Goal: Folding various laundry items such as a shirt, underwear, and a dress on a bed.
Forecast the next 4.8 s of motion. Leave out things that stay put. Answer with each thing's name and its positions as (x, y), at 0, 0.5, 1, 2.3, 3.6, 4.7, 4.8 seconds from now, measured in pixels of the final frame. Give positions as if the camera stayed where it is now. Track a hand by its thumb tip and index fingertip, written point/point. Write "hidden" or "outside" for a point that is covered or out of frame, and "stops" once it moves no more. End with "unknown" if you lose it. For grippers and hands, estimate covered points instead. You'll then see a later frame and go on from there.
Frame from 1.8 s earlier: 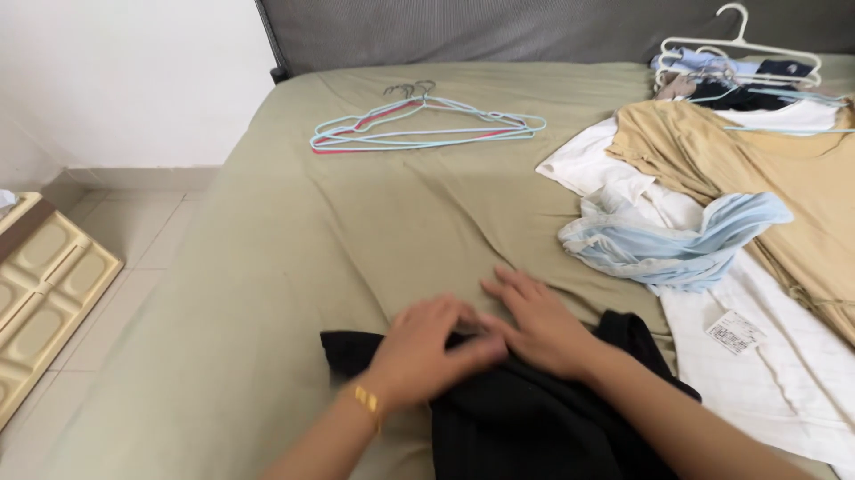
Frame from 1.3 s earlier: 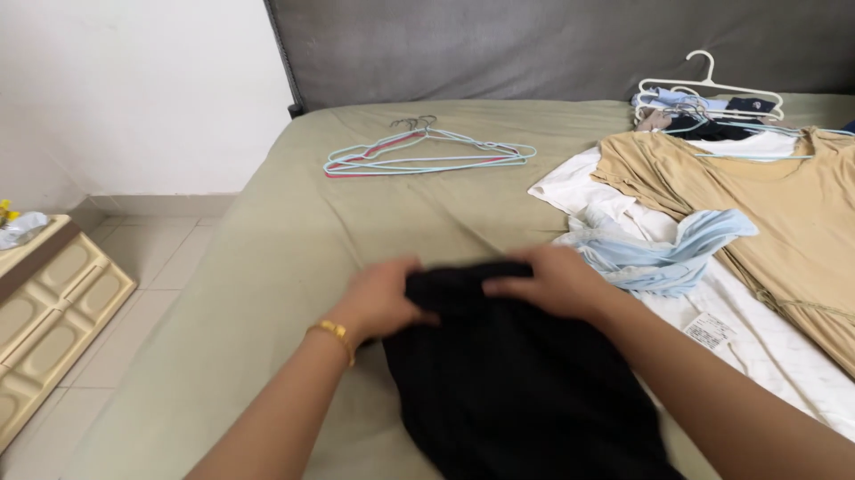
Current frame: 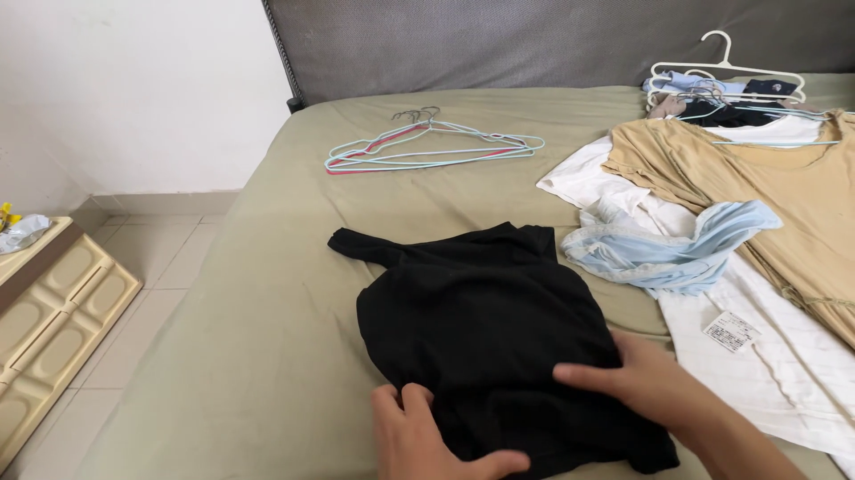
black sleeveless top: (488, 340) (486, 329) (486, 368) (485, 360) (475, 392) (489, 321) (489, 328)
left hand: (486, 421)/(405, 390) (368, 403)/(351, 358) (321, 433)/(333, 430) (372, 345)/(352, 365) (423, 298)/(449, 318) (400, 221)/(432, 228) (400, 227)/(430, 235)
right hand: (566, 360)/(576, 353) (583, 435)/(594, 384) unknown

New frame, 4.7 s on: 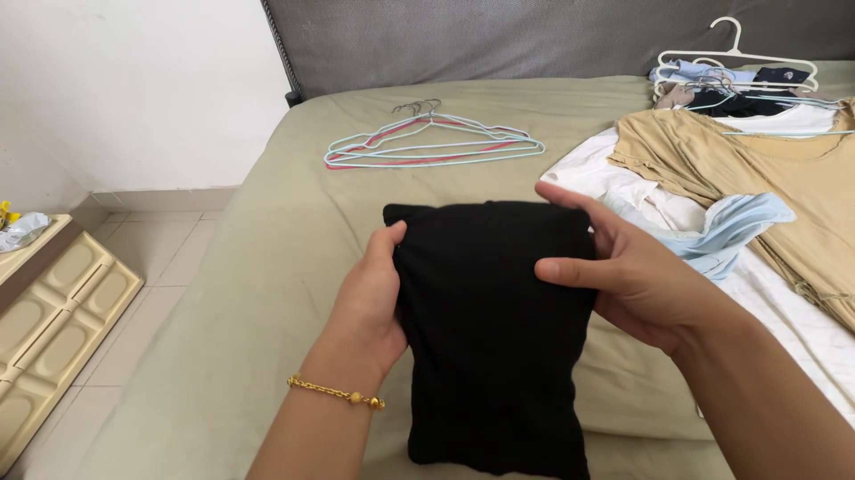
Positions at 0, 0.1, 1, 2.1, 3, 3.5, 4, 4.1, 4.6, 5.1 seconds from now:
black sleeveless top: (492, 320) (492, 327) (510, 330) (487, 336) (478, 351) (310, 275) (269, 244) (266, 242) (282, 238) (282, 238)
light blue underwear: (721, 233) (721, 233) (721, 233) (721, 233) (721, 233) (721, 233) (721, 233) (721, 233) (721, 233) (763, 219)
left hand: (400, 222)/(433, 229) (400, 229)/(431, 235) (473, 256)/(501, 265) (424, 306)/(424, 332) (465, 321)/(409, 321) (320, 237)/(332, 253) (268, 223)/(247, 249) (268, 222)/(239, 248) (425, 223)/(415, 193) (615, 264)/(600, 235)
right hand: (549, 265)/(539, 183) (541, 270)/(535, 199) (569, 205)/(525, 234) (534, 299)/(505, 316) (507, 305)/(531, 293) (384, 245)/(372, 262) (309, 228)/(314, 241) (305, 225)/(320, 236) (436, 224)/(452, 204) (635, 250)/(641, 222)

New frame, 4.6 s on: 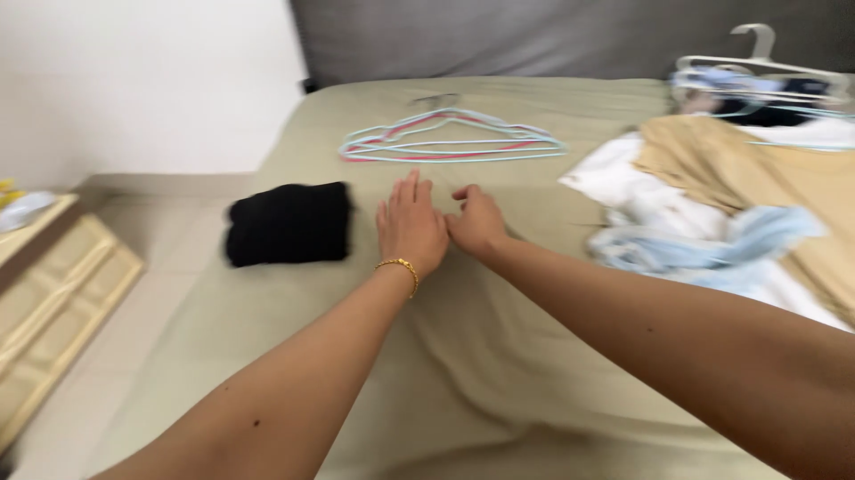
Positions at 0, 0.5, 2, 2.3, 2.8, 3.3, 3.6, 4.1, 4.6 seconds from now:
light blue underwear: (701, 251) (714, 233) (502, 300) (501, 352) (508, 262) (507, 414) (507, 401) (493, 338) (475, 335)
left hand: (434, 214)/(424, 183) (624, 265)/(610, 235) (339, 225)/(335, 255) (389, 344)/(362, 360) (336, 233)/(318, 225) (440, 405)/(406, 401) (516, 335)/(483, 327) (488, 309)/(452, 263) (359, 399)/(343, 384)
right hand: (443, 216)/(460, 197) (644, 252)/(653, 224) (665, 242)/(677, 279) (622, 374)/(651, 393) (716, 233)/(727, 211) (594, 395)/(619, 402) (524, 332)/(547, 339) (549, 318)/(557, 282) (569, 351)/(593, 335)

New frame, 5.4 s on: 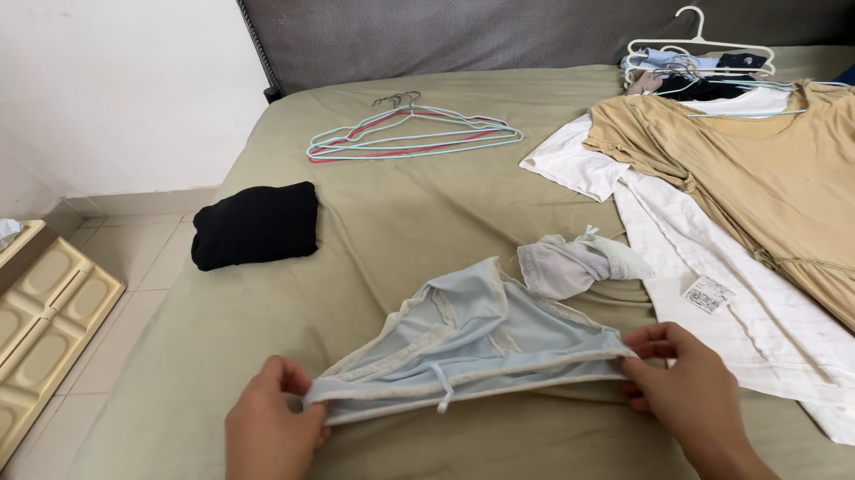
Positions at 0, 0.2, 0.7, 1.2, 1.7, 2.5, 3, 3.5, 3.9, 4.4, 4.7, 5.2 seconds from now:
light blue underwear: (468, 344) (473, 354) (476, 383) (476, 322) (468, 299) (435, 241) (466, 234) (453, 334) (443, 334) (358, 324) (218, 316) (198, 334)
left hand: (305, 388)/(285, 380) (314, 425)/(293, 405) (313, 466)/(310, 454) (410, 285)/(388, 257) (500, 239)/(510, 263) (447, 217)/(431, 190) (447, 230)/(440, 221) (428, 309)/(423, 321) (402, 334)/(386, 364) (328, 296)/(315, 296) (220, 289)/(202, 275) (278, 304)/(237, 295)
right hand: (636, 358)/(641, 346) (645, 370)/(650, 356) (669, 429)/(662, 411) (565, 284)/(576, 278) (523, 289)/(498, 308) (480, 207)/(488, 197) (500, 222)/(496, 217) (474, 300)/(480, 299) (439, 319)/(477, 308) (385, 285)/(369, 291) (261, 308)/(271, 277) (292, 312)/(308, 298)

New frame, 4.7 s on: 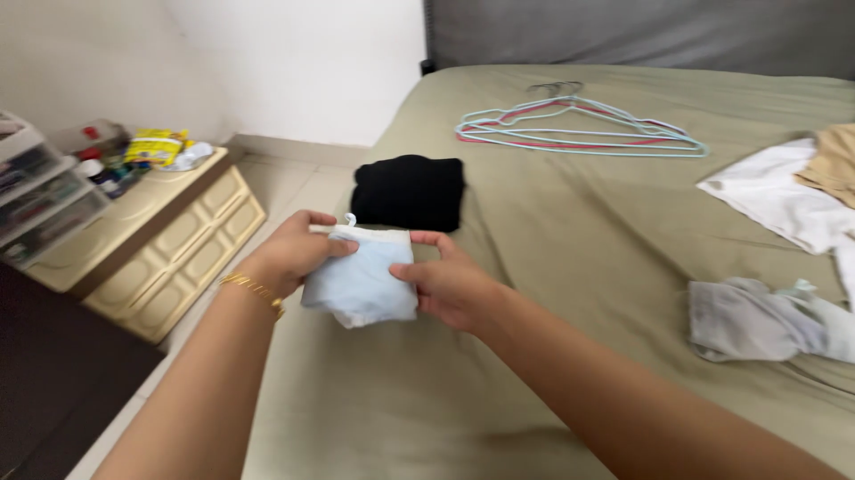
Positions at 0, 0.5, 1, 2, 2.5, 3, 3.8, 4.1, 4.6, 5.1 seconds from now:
light blue underwear: (361, 276) (347, 287) (421, 293) stops
white lace underwear: (764, 320) (764, 320) (819, 326) (718, 271) (620, 342) (663, 266) (628, 274) (634, 276) (676, 274) (618, 422)
left hand: (361, 249)/(345, 231) (404, 275)/(370, 257) (662, 321)/(644, 265) (571, 221)/(566, 236) (597, 303)/(552, 290) (536, 198)/(547, 212) (505, 213)/(502, 219) (480, 208)/(487, 201) (490, 226)/(501, 229) (561, 311)/(518, 300)
right hand: (395, 277)/(404, 247) (415, 286)/(428, 275) (684, 289)/(696, 275) (819, 279)/(787, 274) (639, 328)/(666, 316) (811, 239)/(796, 251) (821, 269)/(786, 268) (840, 236)/(826, 241) outside (677, 320)/(682, 338)

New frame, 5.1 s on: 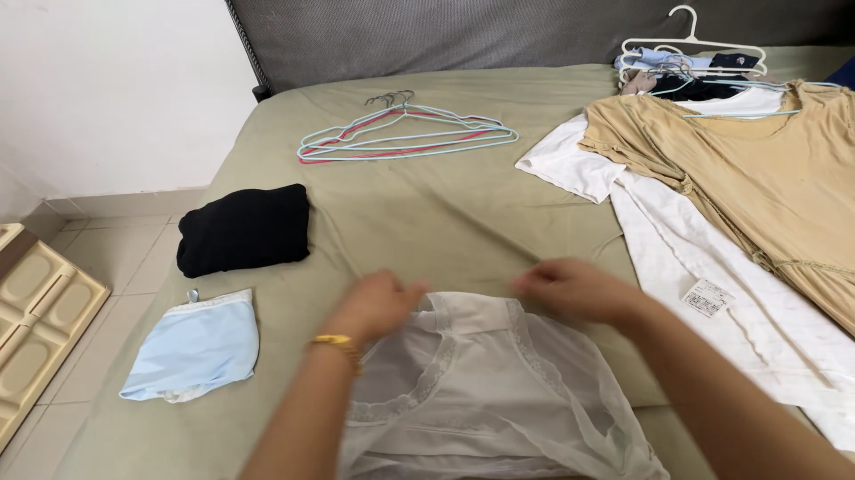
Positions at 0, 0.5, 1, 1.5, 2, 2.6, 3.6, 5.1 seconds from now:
white lace underwear: (488, 393) (490, 364) (471, 361) (473, 316) (484, 291) (494, 282) (510, 231) (214, 314)
left hand: (430, 308)/(395, 308) (444, 282)/(435, 248) (399, 464)/(393, 422) (374, 295)/(372, 293) (416, 256)/(408, 243) (498, 246)/(495, 231) (512, 250)/(482, 221) (181, 286)/(172, 282)
right hand: (518, 289)/(529, 303) (501, 279)/(513, 239) (592, 469)/(552, 439) (555, 290)/(549, 278) (566, 260)/(580, 243) (509, 279)/(508, 289) (563, 204)/(551, 201) (225, 297)/(221, 301)

